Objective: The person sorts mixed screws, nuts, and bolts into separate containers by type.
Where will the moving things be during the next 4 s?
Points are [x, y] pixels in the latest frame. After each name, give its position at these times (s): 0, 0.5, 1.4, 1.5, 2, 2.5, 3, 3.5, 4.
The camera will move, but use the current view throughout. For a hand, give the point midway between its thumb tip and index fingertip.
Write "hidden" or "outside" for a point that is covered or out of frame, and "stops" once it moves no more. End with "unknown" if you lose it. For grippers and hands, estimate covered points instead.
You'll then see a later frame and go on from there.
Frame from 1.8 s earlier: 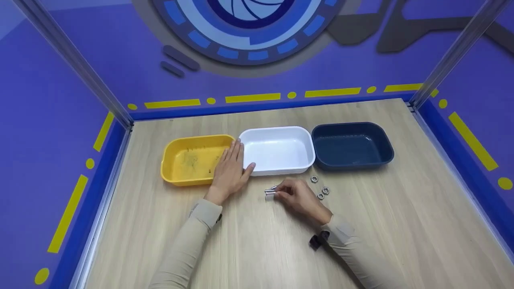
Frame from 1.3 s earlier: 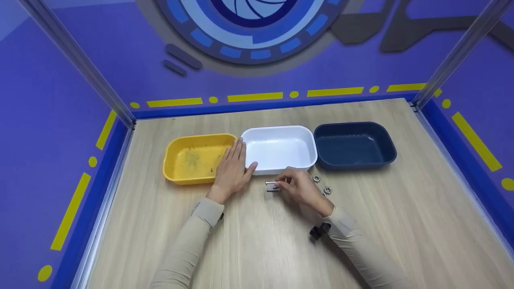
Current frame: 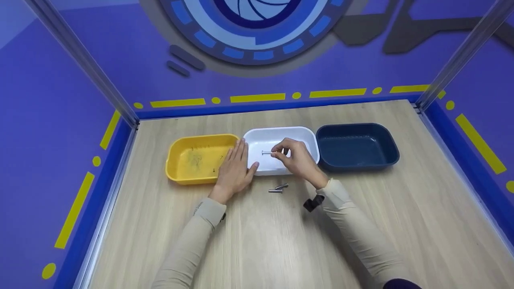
silver bolt: [267, 153] [268, 145] [270, 140] [270, 144] [277, 147] stops
right hand: [274, 156] [275, 149] [277, 144] [278, 144] [278, 144] [282, 144] [283, 150] [284, 160] [284, 171]

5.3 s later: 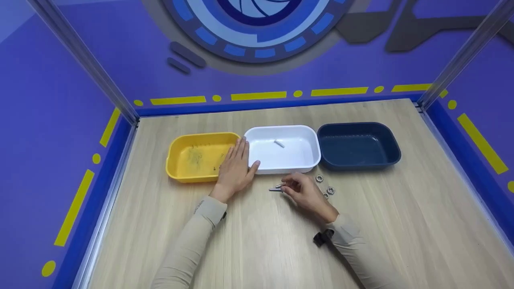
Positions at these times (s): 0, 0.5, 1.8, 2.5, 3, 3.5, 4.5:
silver bolt: [275, 190] [275, 190] [275, 194] [274, 193] [272, 184] [272, 174] [273, 157]
right hand: [284, 188] [283, 194] [281, 198] [279, 196] [279, 190] [278, 178] [280, 162]

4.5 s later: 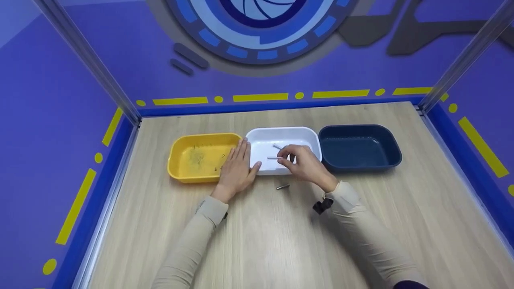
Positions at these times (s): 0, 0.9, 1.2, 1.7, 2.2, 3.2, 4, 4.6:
silver bolt: [274, 158] [277, 145] [277, 143] [279, 149] stops
right hand: [281, 163] [283, 150] [284, 148] [286, 149] [286, 152] [290, 169] [291, 183] [289, 189]

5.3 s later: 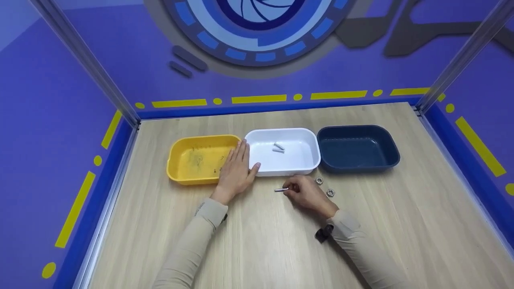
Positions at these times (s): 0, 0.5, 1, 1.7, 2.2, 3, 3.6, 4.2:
silver bolt: [281, 189] [282, 189] [280, 190] [277, 177] [276, 164] [276, 154] [278, 150] [278, 158]
right hand: [287, 194] [287, 193] [286, 193] [282, 180] [283, 168] [282, 157] [285, 154] [288, 154]

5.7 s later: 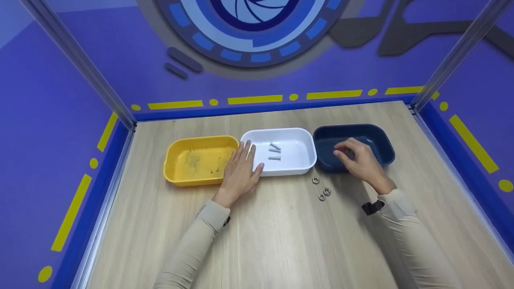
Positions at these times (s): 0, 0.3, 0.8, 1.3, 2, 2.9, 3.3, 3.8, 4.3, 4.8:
left hand: [262, 157] [272, 163] [288, 173] [302, 183] [323, 194] [325, 199] [326, 201] [327, 200] [327, 202] [332, 198]
right hand: [337, 154] [351, 155] [370, 153] [376, 153] [384, 153] stops

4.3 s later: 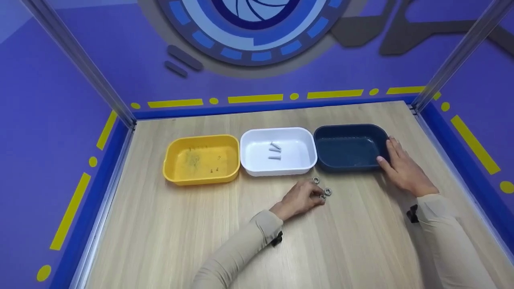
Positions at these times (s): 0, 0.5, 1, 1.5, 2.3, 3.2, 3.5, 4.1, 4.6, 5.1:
silver hex nut: [323, 197] [327, 193] [335, 181] [338, 162] [342, 139] [348, 145] stops
left hand: [327, 202] [332, 198] [339, 185] [342, 166] [346, 144] [344, 140] [344, 140] [341, 145] [337, 152] [331, 159]

